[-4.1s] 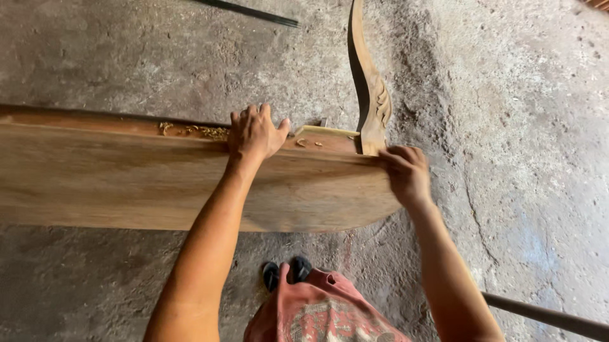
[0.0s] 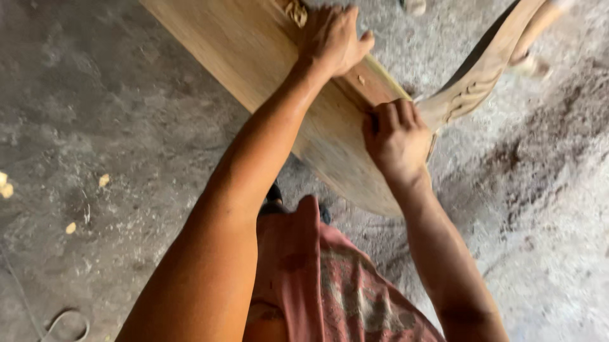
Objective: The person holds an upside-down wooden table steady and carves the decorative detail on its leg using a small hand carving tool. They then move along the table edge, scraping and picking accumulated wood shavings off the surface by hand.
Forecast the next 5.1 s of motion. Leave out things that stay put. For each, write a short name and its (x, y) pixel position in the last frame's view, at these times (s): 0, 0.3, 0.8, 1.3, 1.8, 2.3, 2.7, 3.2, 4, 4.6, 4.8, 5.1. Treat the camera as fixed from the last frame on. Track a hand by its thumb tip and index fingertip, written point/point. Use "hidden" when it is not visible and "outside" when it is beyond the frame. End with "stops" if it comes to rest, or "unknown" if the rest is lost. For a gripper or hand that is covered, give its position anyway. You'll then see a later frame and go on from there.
small dark hand carving tool: (374, 118) (382, 124) (360, 98) (405, 119) (422, 136) (402, 112) (405, 121) (411, 157) (417, 179) (437, 202) (404, 155) (455, 214)
left hand: (373, 26)/(353, 11) (374, 29)/(354, 17) (377, 26)/(358, 11) (377, 27)/(357, 24) (372, 30)/(353, 31) (368, 35)/(348, 37) (366, 35)/(347, 38) (357, 40)/(340, 39) (356, 36)/(340, 19) (353, 39)/(337, 26) (354, 37)/(340, 22) (354, 35)/(338, 21)
right hand: (377, 117)/(385, 121) (378, 115)/(386, 117) (368, 106)/(377, 106) (387, 115)/(395, 111) (400, 118)/(404, 125) (392, 112)/(396, 122) (392, 123)/(394, 129) (405, 170)/(413, 167) (408, 183)/(419, 185) (413, 177)/(422, 183) (396, 169)/(411, 171) (437, 196)/(442, 202)

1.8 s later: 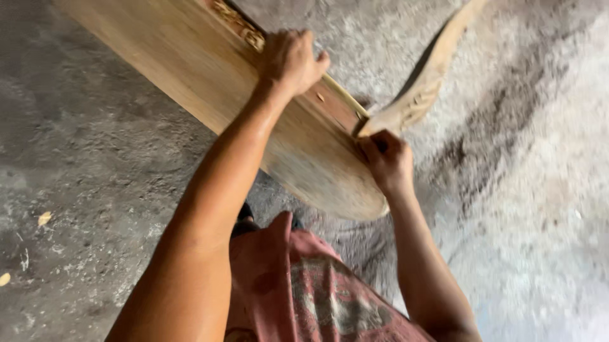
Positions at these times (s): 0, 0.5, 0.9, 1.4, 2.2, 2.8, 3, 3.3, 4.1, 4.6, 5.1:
small dark hand carving tool: (377, 144) (357, 124) (361, 132) (369, 164) (377, 184) (397, 204) (363, 163) (413, 213) (363, 151) (358, 146) (398, 206)
left hand: (322, 50)/(305, 51) (319, 55)/(301, 57) (317, 55)/(300, 58) (310, 60)/(293, 59) (308, 57)/(292, 41) (306, 59)/(290, 47) (306, 57)/(291, 44) (306, 56)/(290, 42) (310, 61)/(294, 50) (308, 61)/(292, 57) (308, 59)/(293, 50)
right hand: (356, 130)/(360, 135) (348, 125)/(352, 133) (349, 134)/(351, 140) (365, 177)/(372, 174) (369, 188)/(379, 189) (374, 183)/(382, 188) (357, 176)/(371, 178) (397, 198)/(401, 203) (362, 145)/(368, 146) (359, 139)/(360, 139) (377, 191)/(384, 193)

